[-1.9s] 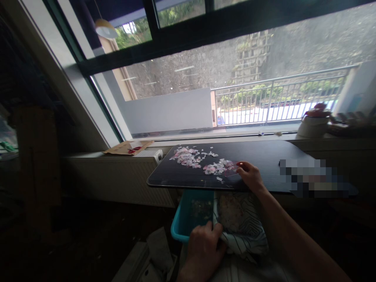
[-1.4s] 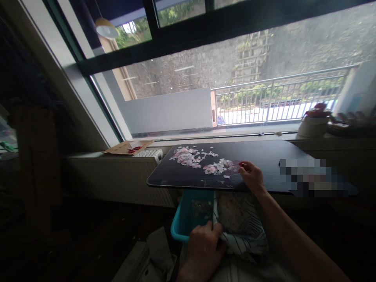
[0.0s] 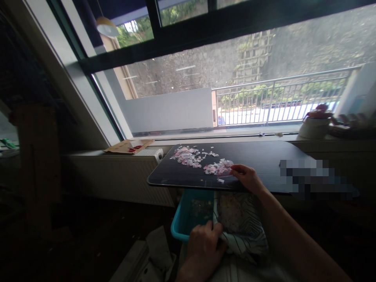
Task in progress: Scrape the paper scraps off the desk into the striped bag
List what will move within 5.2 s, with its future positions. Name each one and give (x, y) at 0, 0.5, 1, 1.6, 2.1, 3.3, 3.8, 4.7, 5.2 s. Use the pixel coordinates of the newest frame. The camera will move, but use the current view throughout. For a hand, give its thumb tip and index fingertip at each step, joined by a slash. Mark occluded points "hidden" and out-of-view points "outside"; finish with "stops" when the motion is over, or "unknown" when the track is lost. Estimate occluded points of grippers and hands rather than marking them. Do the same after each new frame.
translucent purple plastic scraper: (227, 170) (230, 170) (234, 168) (247, 177) (242, 174) (237, 176) (237, 181) (228, 180) (211, 183)
right hand: (231, 171)/(230, 169) (233, 170)/(232, 168) (240, 169)/(239, 164) (283, 169)/(285, 163) (242, 175)/(243, 168) (241, 174)/(237, 173) (242, 178)/(237, 176) (232, 180)/(227, 176) (216, 183)/(211, 181)

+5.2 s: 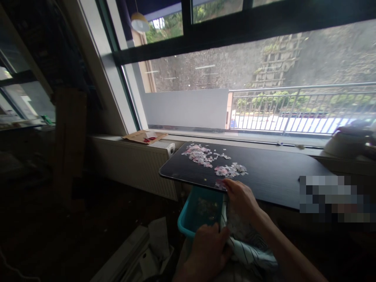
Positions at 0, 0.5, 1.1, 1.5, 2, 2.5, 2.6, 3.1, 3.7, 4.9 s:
translucent purple plastic scraper: (222, 184) (224, 188) (222, 190) (240, 167) (238, 172) (242, 173) (242, 171) (240, 174) (241, 177) (242, 182)
left hand: (228, 249)/(226, 239) (229, 250)/(226, 239) (227, 249)/(226, 240) (226, 249)/(224, 239) (222, 246)/(223, 236) (219, 245)/(222, 233) (219, 245)/(222, 234) (221, 246)/(222, 235) (221, 244)/(222, 235) (219, 242)/(220, 234)
right hand: (227, 185)/(221, 182) (232, 190)/(226, 186) (230, 192)/(225, 187) (246, 169)/(242, 161) (243, 173)/(241, 170) (246, 175)/(244, 169) (246, 175)/(244, 168) (246, 177)/(243, 170) (249, 178)/(243, 173) (251, 178)/(245, 175)

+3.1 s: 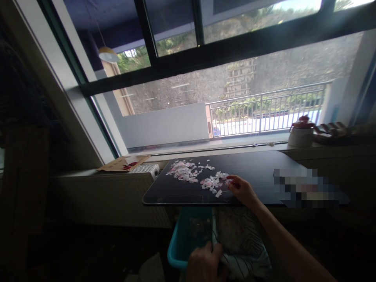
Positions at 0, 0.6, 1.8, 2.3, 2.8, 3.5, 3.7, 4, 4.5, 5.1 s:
translucent purple plastic scraper: (226, 183) (227, 186) (228, 190) (228, 191) (229, 190) (228, 191) (227, 190) (225, 183) (227, 185) (228, 185)

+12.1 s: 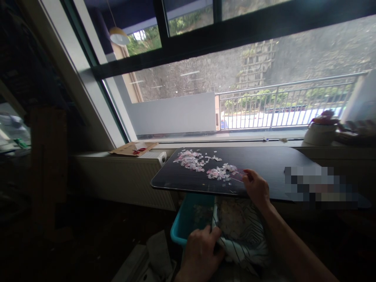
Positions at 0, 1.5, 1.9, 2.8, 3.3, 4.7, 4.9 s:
translucent purple plastic scraper: (238, 176) (218, 182) (219, 184) (229, 170) (235, 174) (241, 175) (239, 173)
right hand: (245, 175)/(243, 171) (226, 183)/(223, 178) (228, 184)/(224, 178) (233, 171)/(231, 165) (242, 175)/(241, 167) (246, 173)/(245, 166) (244, 173)/(243, 165)

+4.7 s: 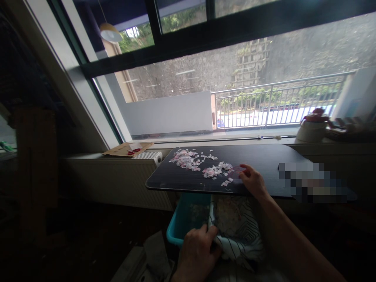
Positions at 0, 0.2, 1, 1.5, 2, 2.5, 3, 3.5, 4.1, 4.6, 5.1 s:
translucent purple plastic scraper: (236, 174) (235, 172) (233, 172) (234, 174) (237, 174) (224, 182) (226, 182) (226, 189) (231, 170) (230, 170) (220, 173)
right hand: (241, 172)/(240, 164) (239, 171)/(239, 163) (237, 172)/(236, 164) (240, 173)/(238, 167) (241, 173)/(241, 167) (230, 183)/(228, 175) (232, 184)/(230, 177) (232, 186)/(228, 185) (237, 171)/(235, 166) (234, 171)/(232, 165) (223, 176)/(221, 170)

